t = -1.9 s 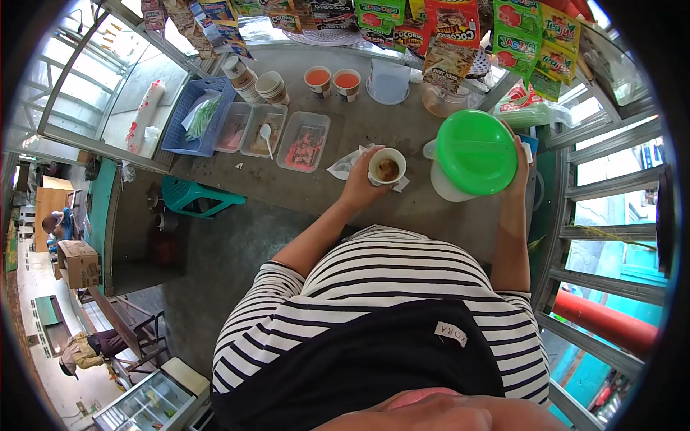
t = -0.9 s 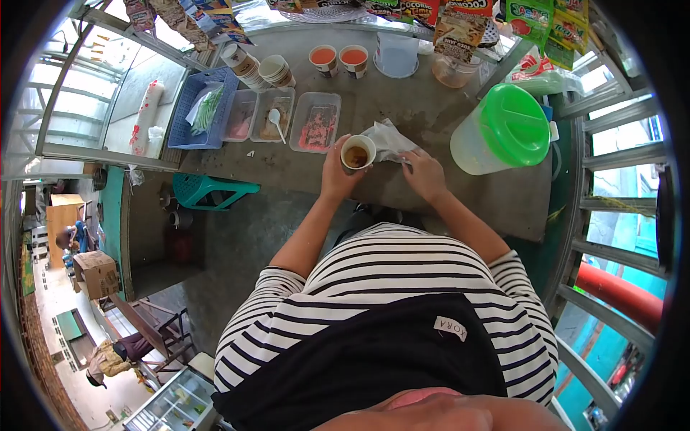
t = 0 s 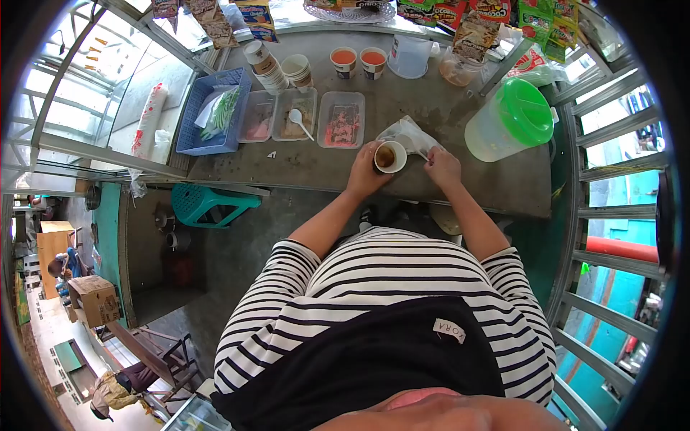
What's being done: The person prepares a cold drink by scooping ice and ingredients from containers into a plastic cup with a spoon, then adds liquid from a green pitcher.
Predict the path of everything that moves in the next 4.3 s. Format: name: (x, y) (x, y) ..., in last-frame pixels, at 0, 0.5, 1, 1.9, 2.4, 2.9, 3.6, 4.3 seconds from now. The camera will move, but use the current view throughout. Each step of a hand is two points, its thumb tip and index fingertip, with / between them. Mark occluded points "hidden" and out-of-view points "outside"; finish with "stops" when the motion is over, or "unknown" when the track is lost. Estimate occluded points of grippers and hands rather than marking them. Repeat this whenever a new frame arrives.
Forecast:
white plastic spoon: (423, 156) (428, 151) (387, 148) (391, 148) stops
right hand: (429, 163)/(431, 158) (436, 157)/(436, 150) (396, 147)/(394, 141) (396, 140)/(396, 139) (398, 139)/(398, 138) (403, 134)/(401, 135) (397, 134)/(397, 133) (398, 142)/(398, 139)

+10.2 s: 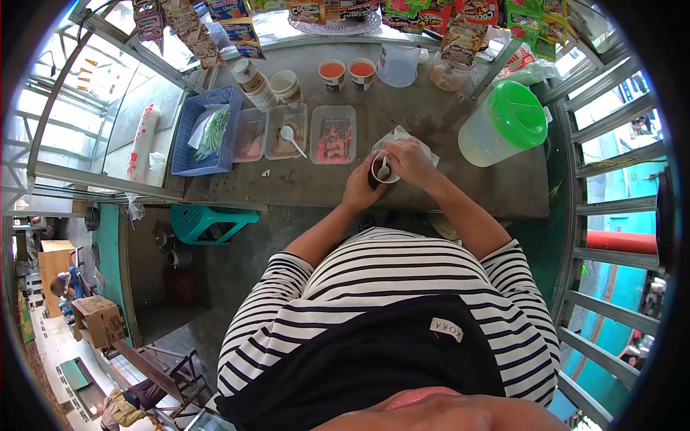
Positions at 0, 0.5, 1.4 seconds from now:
right hand: (387, 151)/(387, 150) (390, 142)/(388, 144) (388, 167)/(387, 165)

